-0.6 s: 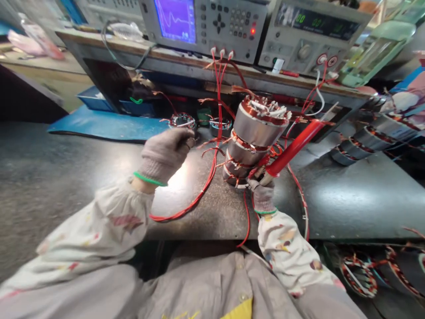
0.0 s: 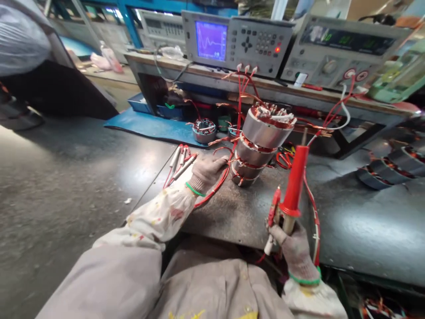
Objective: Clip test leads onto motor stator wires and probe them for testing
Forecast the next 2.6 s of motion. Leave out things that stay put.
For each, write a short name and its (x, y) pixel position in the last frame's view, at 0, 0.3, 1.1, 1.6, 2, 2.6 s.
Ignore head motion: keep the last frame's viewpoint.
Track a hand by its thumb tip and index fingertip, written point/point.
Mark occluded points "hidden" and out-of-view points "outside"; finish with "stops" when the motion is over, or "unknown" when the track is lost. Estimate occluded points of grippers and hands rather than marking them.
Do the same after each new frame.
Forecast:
large red test probe: (294, 191) (296, 201) (270, 184) (298, 192) (294, 184) (285, 210)
red alligator clip on red lead: (274, 211) (264, 222) (248, 211) (218, 149) (213, 138) (203, 161)
left hand: (224, 166)/(225, 162) (220, 137)/(225, 146) unknown
right hand: (269, 227)/(274, 226) (256, 238)/(263, 233) (249, 219)/(253, 212) (300, 231)/(319, 209) (301, 220)/(320, 198) (299, 243)/(307, 220)

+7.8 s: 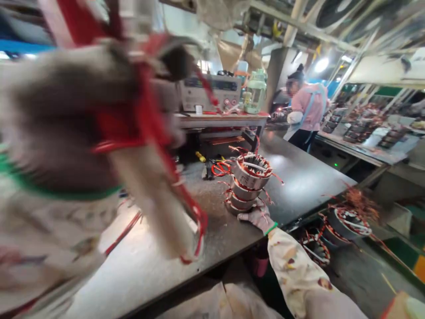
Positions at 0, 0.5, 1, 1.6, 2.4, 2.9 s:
large red test probe: hidden (247, 226) (223, 221) (246, 190) (242, 225) (235, 229)
red alligator clip on red lead: hidden (262, 215) (170, 187) (179, 167) (188, 197) (190, 200)

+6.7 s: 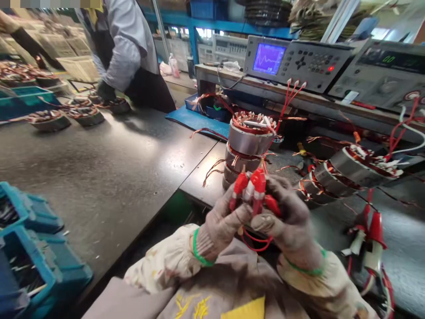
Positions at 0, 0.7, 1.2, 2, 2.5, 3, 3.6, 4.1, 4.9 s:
red test clip with white sleeve: (238, 189) (208, 124) (228, 109) (223, 109) (208, 123) (194, 149) (201, 147) (196, 149) (196, 148)
red test clip with white sleeve: (256, 189) (258, 146) (257, 146) (257, 146) (257, 146) (267, 167) (247, 174) stops
red test clip with white sleeve: (272, 205) (272, 142) (295, 127) (294, 128) (297, 141) (277, 161) (288, 158) (276, 145) (275, 143)
left hand: (240, 202)/(241, 183) (216, 125)/(214, 129) (228, 125)/(220, 130) (229, 126)/(221, 130) (218, 134)/(217, 135) (198, 146)/(201, 148) (199, 145)/(200, 148) (193, 152)/(197, 147) (196, 146)/(198, 145)
right hand: (258, 221)/(266, 185) (270, 145)/(263, 167) (288, 125)/(289, 124) (287, 126)/(288, 126) (276, 142)/(277, 141) (267, 175)/(259, 175) (276, 159)/(278, 153) (271, 143)/(271, 141) (272, 145)/(272, 142)

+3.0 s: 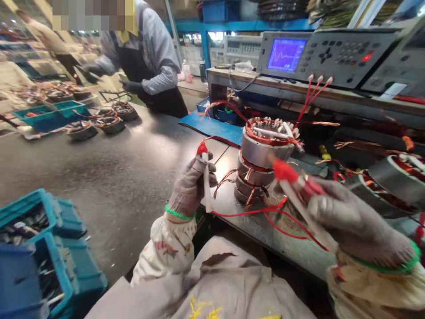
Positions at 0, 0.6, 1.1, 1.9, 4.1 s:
red test clip with white sleeve: (205, 164) (205, 161) (203, 163) (203, 161) (228, 199)
red test clip with white sleeve: (292, 186) (264, 186) stops
red test clip with white sleeve: (313, 188) (313, 172) (296, 152) (295, 150) hidden
left hand: (209, 157)/(212, 157) (211, 154)/(211, 155) (204, 160)/(208, 154) (207, 154)/(209, 153) (236, 201)/(232, 196)
right hand: (295, 201)/(281, 194) (299, 170)/(301, 161) (291, 148)/(290, 146) (293, 150)/(292, 146) unknown

